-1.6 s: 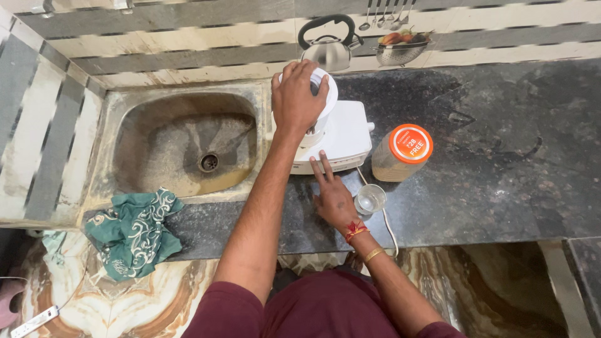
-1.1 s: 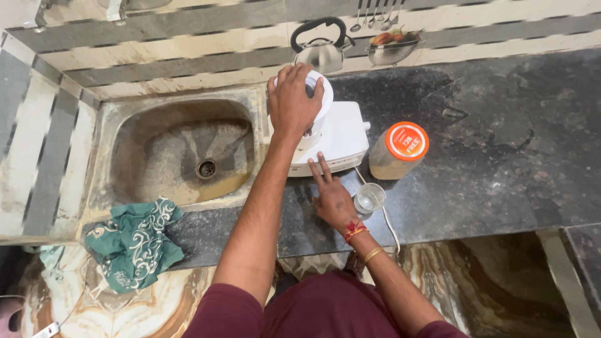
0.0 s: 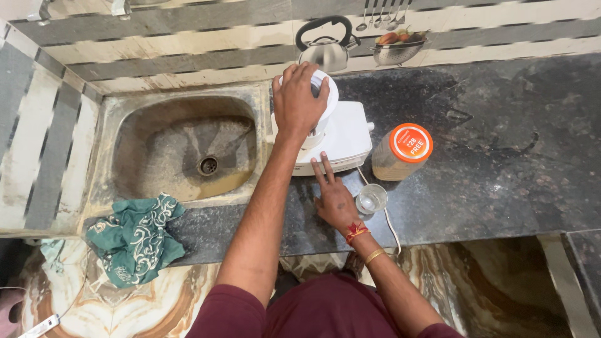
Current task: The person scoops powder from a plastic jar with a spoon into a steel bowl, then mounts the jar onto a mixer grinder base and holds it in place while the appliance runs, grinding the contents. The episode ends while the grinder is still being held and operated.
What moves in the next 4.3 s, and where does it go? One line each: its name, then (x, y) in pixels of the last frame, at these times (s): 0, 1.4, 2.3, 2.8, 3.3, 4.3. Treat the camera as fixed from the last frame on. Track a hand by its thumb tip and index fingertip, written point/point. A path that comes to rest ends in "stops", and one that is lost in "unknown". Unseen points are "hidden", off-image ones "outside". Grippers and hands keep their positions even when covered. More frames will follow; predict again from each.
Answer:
right hand: (319, 203)/(315, 158) (327, 198)/(341, 160) (319, 196)/(324, 155) (323, 200)/(325, 157) (324, 202)/(324, 158) (321, 210)/(332, 171)

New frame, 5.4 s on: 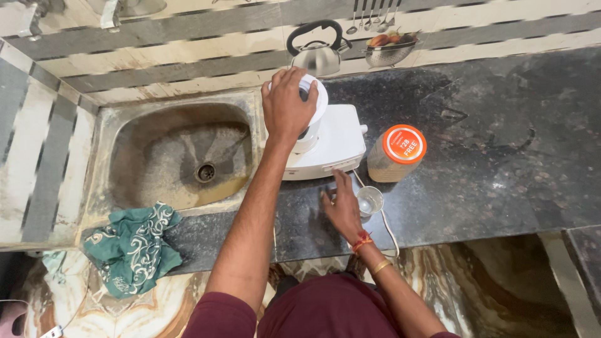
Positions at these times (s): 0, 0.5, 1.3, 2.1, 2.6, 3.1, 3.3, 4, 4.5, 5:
right hand: (323, 195)/(336, 169) (318, 207)/(313, 164) (318, 208)/(312, 164) (318, 209)/(314, 163) (317, 209)/(314, 163) (317, 209)/(313, 163) (317, 210)/(314, 164) (317, 217)/(322, 176) (327, 197)/(348, 163) (333, 195)/(348, 163)

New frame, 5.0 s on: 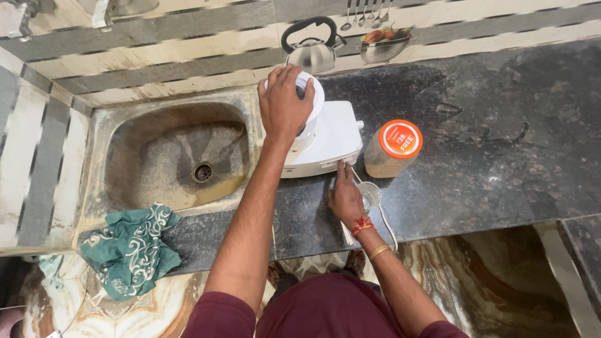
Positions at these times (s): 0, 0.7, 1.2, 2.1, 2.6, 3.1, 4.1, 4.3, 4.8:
right hand: (331, 193)/(345, 160) (326, 192)/(341, 160) (306, 200)/(309, 164) (311, 203)/(311, 163) stops

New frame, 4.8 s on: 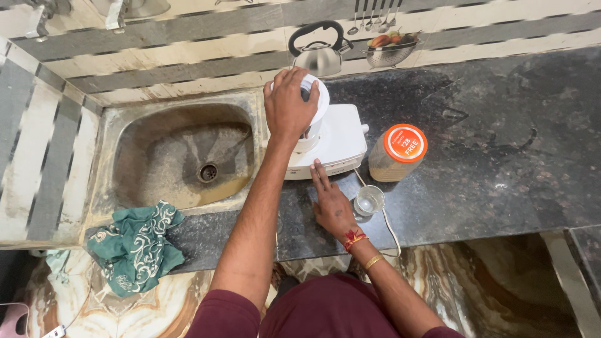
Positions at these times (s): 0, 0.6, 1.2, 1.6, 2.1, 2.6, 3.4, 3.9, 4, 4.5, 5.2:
right hand: (317, 207)/(315, 164) (315, 209)/(316, 169) (328, 201)/(344, 164) (327, 201)/(343, 163) (316, 200)/(321, 167) (319, 204)/(321, 162) (322, 205)/(322, 163) (321, 206)/(321, 164) (320, 206)/(321, 163) (321, 206)/(321, 163) (320, 214)/(323, 175)

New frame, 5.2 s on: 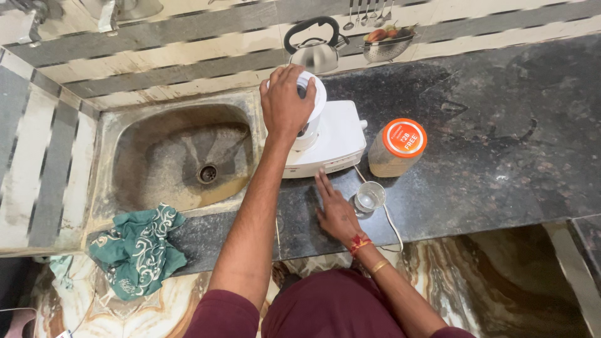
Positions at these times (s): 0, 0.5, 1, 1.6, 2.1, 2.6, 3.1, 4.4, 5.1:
right hand: (319, 212)/(321, 173) (323, 199)/(336, 162) (324, 199)/(334, 162) (318, 199)/(320, 161) (319, 202)/(317, 159) (319, 203)/(316, 160) (316, 202)/(314, 160) (316, 204)/(315, 160) (326, 191)/(351, 162)

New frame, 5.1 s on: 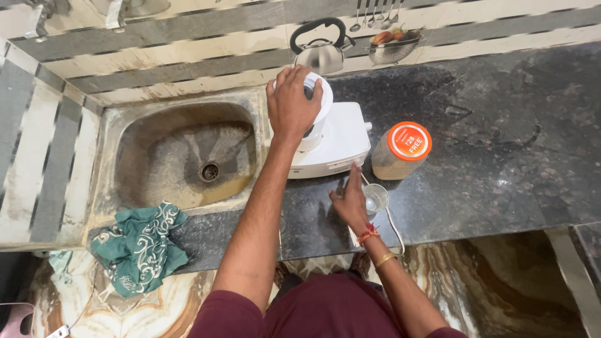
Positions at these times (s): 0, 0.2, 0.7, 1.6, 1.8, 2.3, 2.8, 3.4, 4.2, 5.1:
right hand: (330, 192)/(356, 163) (333, 188)/(357, 160) (324, 196)/(341, 166) (320, 206)/(318, 160) (321, 205)/(318, 160) (321, 206)/(319, 160) (320, 205)/(319, 161) (321, 206)/(319, 160) (330, 193)/(352, 160) (313, 199)/(316, 163)

